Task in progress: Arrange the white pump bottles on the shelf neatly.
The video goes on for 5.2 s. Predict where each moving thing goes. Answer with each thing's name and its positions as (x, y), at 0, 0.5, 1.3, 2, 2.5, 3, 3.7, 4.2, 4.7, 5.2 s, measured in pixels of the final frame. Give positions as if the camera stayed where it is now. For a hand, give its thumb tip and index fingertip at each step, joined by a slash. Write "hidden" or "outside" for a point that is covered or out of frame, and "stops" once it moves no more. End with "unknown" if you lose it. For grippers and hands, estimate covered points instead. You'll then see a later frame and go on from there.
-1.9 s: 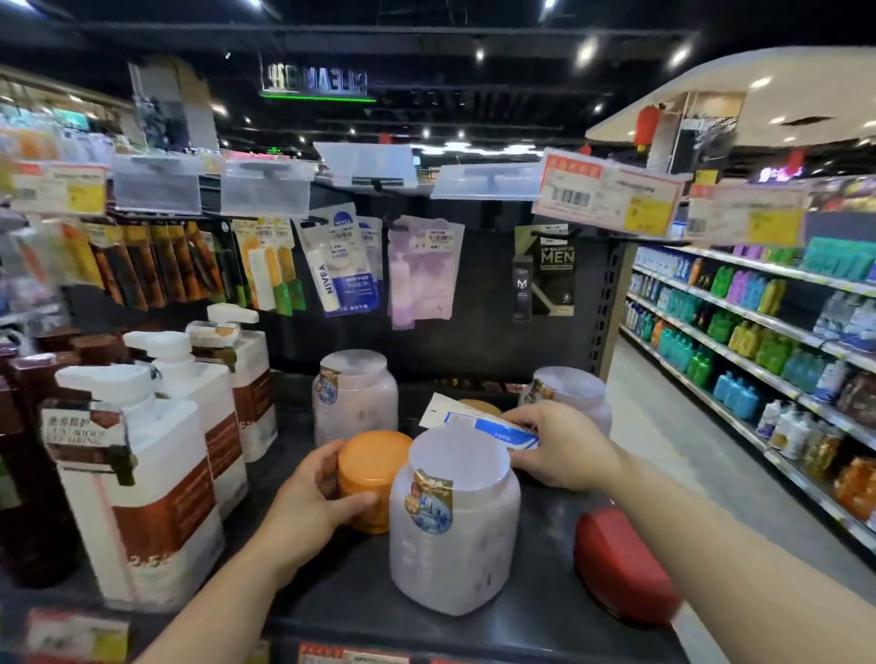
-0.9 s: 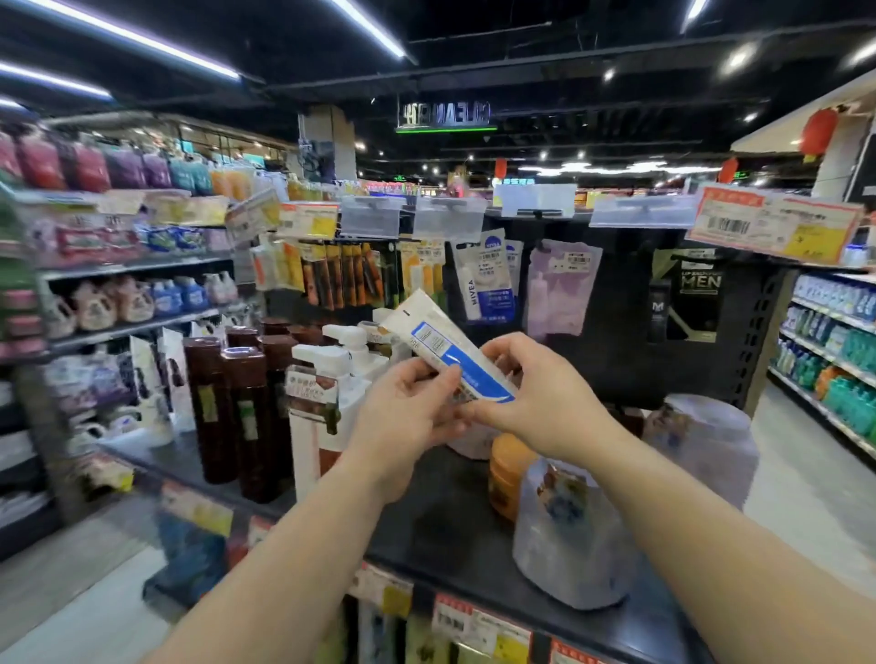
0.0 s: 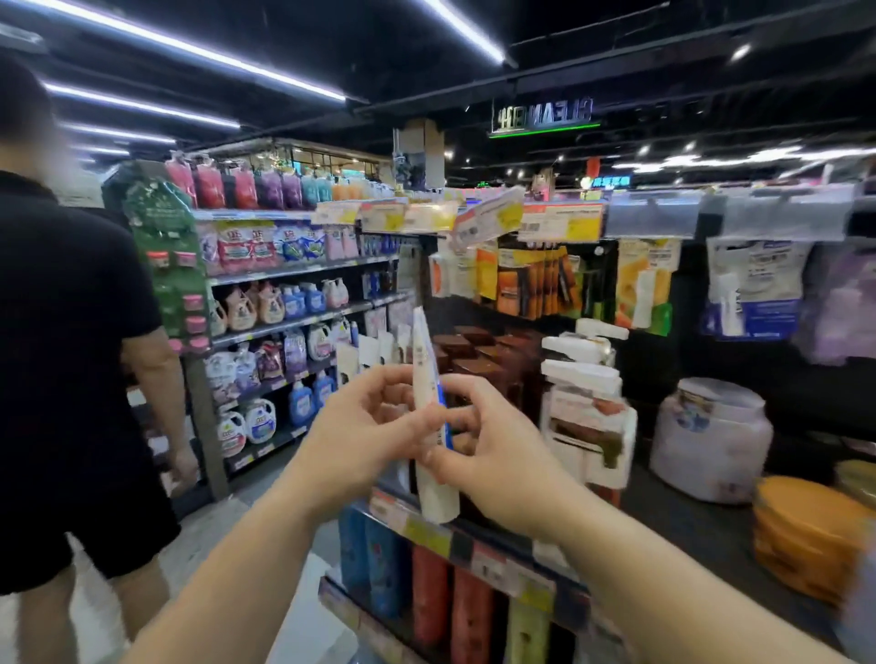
white tube with black illustration: (431, 415) (357, 405) (376, 406) stops
white tube with black illustration: (348, 364) (348, 364) (348, 364) (342, 393) stops
white pump bottle with brown band: (586, 445) (586, 445) (586, 445) (586, 445) (586, 445) (586, 445) (586, 445) (574, 467) (590, 459) (578, 455)
left hand: (442, 410)/(438, 381) (370, 414)/(349, 390) (336, 422)/(322, 403) (347, 425)/(339, 398) (338, 413)/(319, 376) (471, 458)/(458, 412) (609, 512)/(542, 423) (589, 511)/(559, 438) (610, 498)/(575, 424) (617, 505)/(554, 417)
right hand: (421, 450)/(421, 392) (341, 435)/(360, 398) (362, 433)/(374, 411) (365, 435)/(378, 411) (354, 430)/(399, 392) (473, 484)/(481, 459) (627, 504)/(647, 458) (594, 506)/(619, 441) (606, 497)/(625, 430) (613, 501)/(613, 431)

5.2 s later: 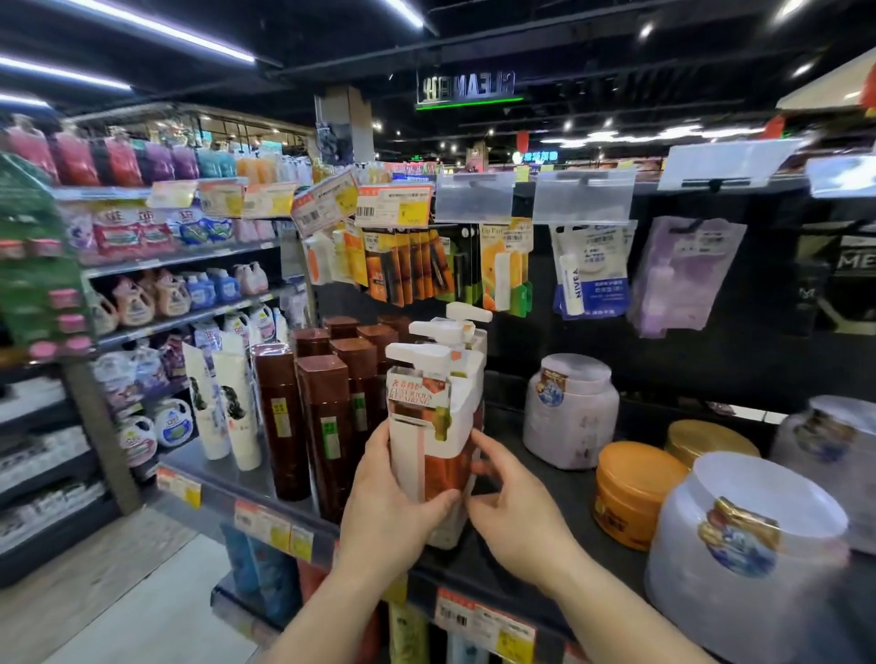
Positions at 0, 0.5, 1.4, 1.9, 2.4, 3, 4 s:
white pump bottle with brown band: (430, 449) (435, 451) (424, 453) (437, 450) (436, 451) (437, 451) (438, 466)
white pump bottle with brown band: (458, 363) (458, 363) (464, 390) (481, 395) (482, 396) (485, 396) (487, 410)
left hand: (464, 495)/(406, 412) (470, 494)/(401, 413) (458, 498)/(386, 414) (471, 494)/(402, 418) (479, 492)/(390, 401) (477, 486)/(404, 398) (475, 378)/(402, 285)
right hand: (463, 491)/(468, 420) (481, 473)/(484, 424) (447, 451)/(471, 397) (467, 452)/(493, 397) (472, 458)/(495, 399) (471, 457)/(498, 399) (496, 314)/(494, 293)

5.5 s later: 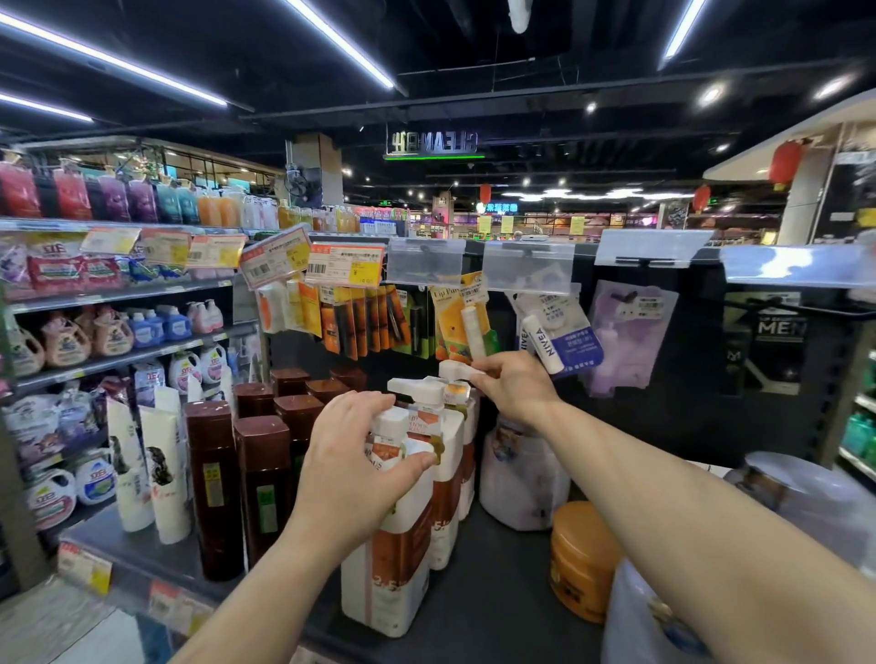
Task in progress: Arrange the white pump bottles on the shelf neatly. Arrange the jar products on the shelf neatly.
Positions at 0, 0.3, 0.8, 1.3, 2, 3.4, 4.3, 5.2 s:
large pale lavender jar: (657, 623) (657, 623) (657, 623) (657, 623) (719, 646) (563, 564) (558, 540) (549, 518)
large pale lavender jar: (523, 475) (523, 475) (523, 475) (523, 475) (523, 475) (523, 475) (546, 449) (545, 434)
small jar with gold lid: (661, 506) (661, 506) (661, 506) (661, 506) hidden (659, 544) (657, 524) (657, 524)
left hand: (432, 453)/(398, 390) (432, 450)/(394, 387) (475, 477)/(430, 405) (674, 658)/(600, 511) outside/(639, 516) (578, 592)/(507, 467) (571, 568)/(494, 460) (565, 541)/(494, 440)
right hand: (468, 371)/(469, 365) (476, 375)/(477, 362) (505, 422)/(499, 368) (618, 468)/(601, 450) (626, 489)/(614, 494) (632, 520)/(627, 508) (533, 456)/(537, 408) (539, 450)/(537, 413)

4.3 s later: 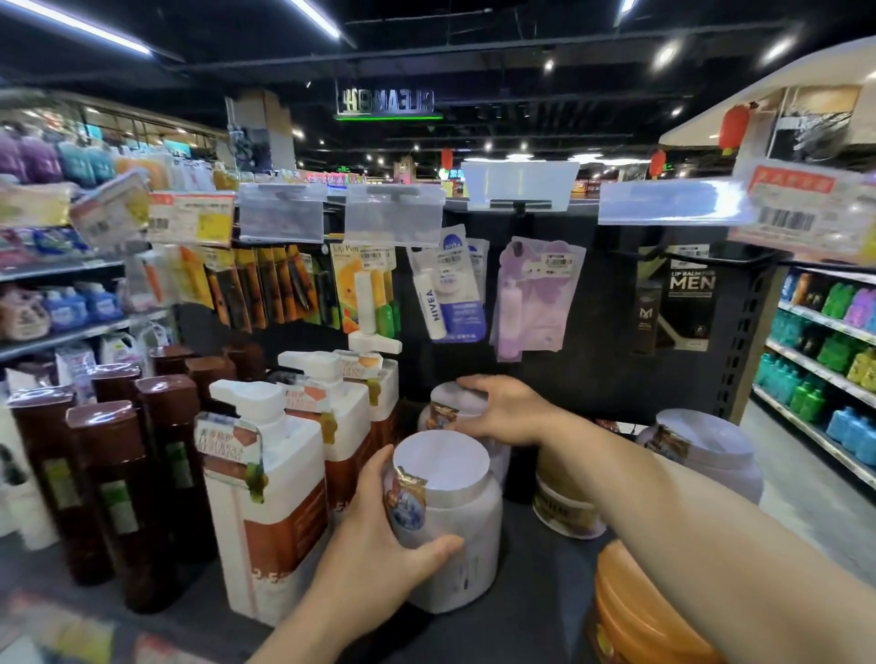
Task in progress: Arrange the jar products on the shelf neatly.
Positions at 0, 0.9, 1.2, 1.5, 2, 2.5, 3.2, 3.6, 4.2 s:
large pale lavender jar: (443, 518) (443, 493) (444, 479) (444, 479) (444, 479) (444, 479) (444, 479) (444, 479) (443, 441)
large pale lavender jar: (702, 459) (702, 459) (702, 459) (702, 459) (742, 496) (572, 537) (384, 591) (410, 561) (416, 564)
left hand: (462, 543)/(395, 434) (462, 514)/(400, 413) (493, 487)/(425, 375) (646, 510)/(581, 384) (689, 505)/(631, 402) (567, 541)/(538, 416) (431, 636)/(392, 488) (440, 604)/(404, 470) (432, 613)/(385, 461)
right hand: (445, 426)/(456, 375) (452, 420)/(456, 381) (489, 430)/(487, 382) (650, 437)/(667, 374) (671, 462)/(696, 412) (512, 488)/(542, 362) (373, 599)/(408, 467) (398, 567)/(436, 451) (462, 450)/(468, 409)

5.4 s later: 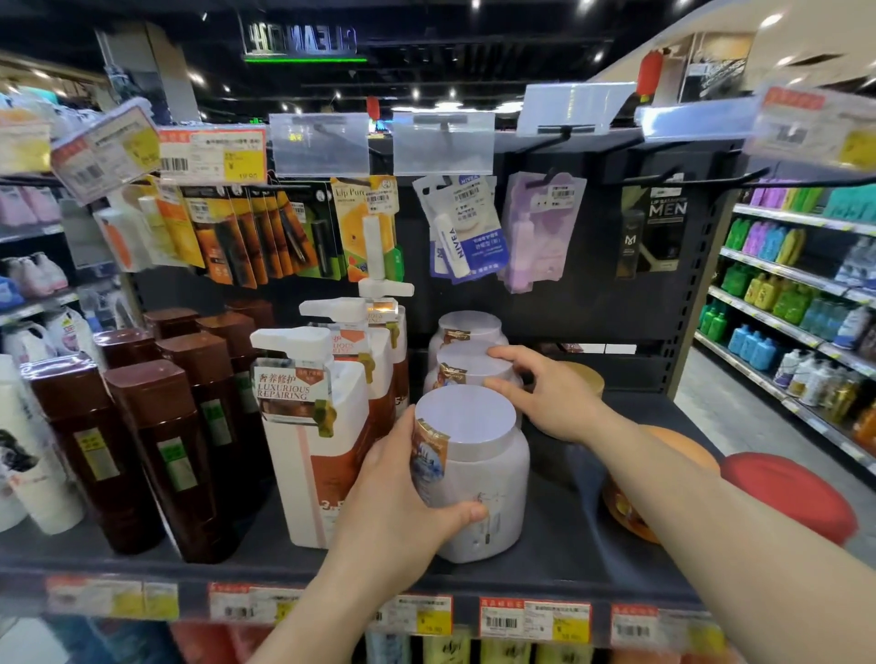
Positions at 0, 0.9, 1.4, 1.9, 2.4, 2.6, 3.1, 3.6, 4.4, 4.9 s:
large pale lavender jar: (472, 370) (497, 379) stops
orange jar: (657, 482) (657, 482) (665, 478) (659, 461) (648, 462) (659, 458) (664, 462) (689, 487) (699, 495) (731, 513)
small jar with gold lid: (582, 383) (582, 383) (573, 397) (548, 413) (583, 411) (576, 429) (584, 470) (568, 478) (575, 517) (575, 517)
wide red jar: (791, 496) (791, 496) (791, 496) (791, 496) (791, 496) (791, 496) (791, 496) (791, 496) (795, 508) (743, 458)
left hand: (494, 506)/(426, 392) (689, 443)/(585, 342) (731, 501)/(647, 406) (703, 485)/(620, 411) (593, 434)/(590, 374) (606, 449)/(590, 387) (637, 511)/(594, 422) (612, 495)/(584, 419) (724, 519)/(673, 412) (728, 542)/(692, 426)
right hand: (489, 377)/(489, 344) (630, 394)/(606, 337) (599, 397)/(580, 354) (567, 407)/(541, 382) (651, 482)/(598, 403) (660, 474)/(608, 394) (658, 478)/(608, 397) (687, 511)/(620, 418) (804, 545)/(723, 423) (734, 485)/(704, 407)

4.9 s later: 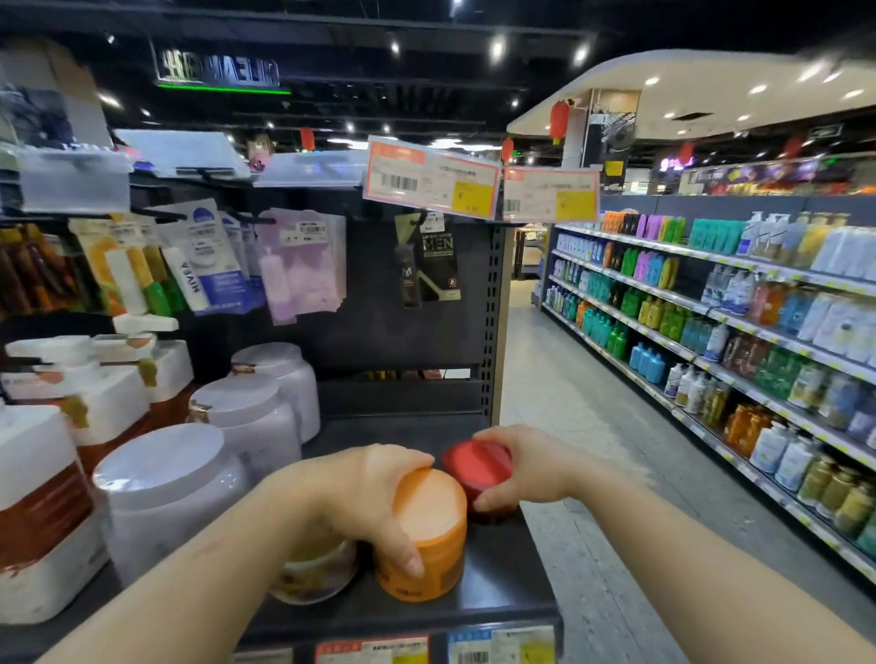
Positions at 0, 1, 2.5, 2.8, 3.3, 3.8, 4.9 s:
large pale lavender jar: (171, 500) (171, 500) (190, 531) (193, 524) (164, 524) stops
orange jar: (422, 534) (453, 525) (352, 523) stops
wide red jar: (480, 475) (473, 456) (482, 498) (482, 498) (482, 498) hidden hidden
left hand: (423, 563)/(440, 447) (434, 551)/(445, 451) (229, 527)/(250, 413) (194, 536)/(221, 424) (159, 528)/(191, 424) (236, 468)/(242, 380) (246, 441)/(250, 359)
right hand: (472, 502)/(474, 427) (467, 476)/(459, 424) (230, 503)/(231, 400) (190, 526)/(202, 419) (154, 518)/(170, 415) (261, 451)/(260, 367) (283, 409)/(276, 354)

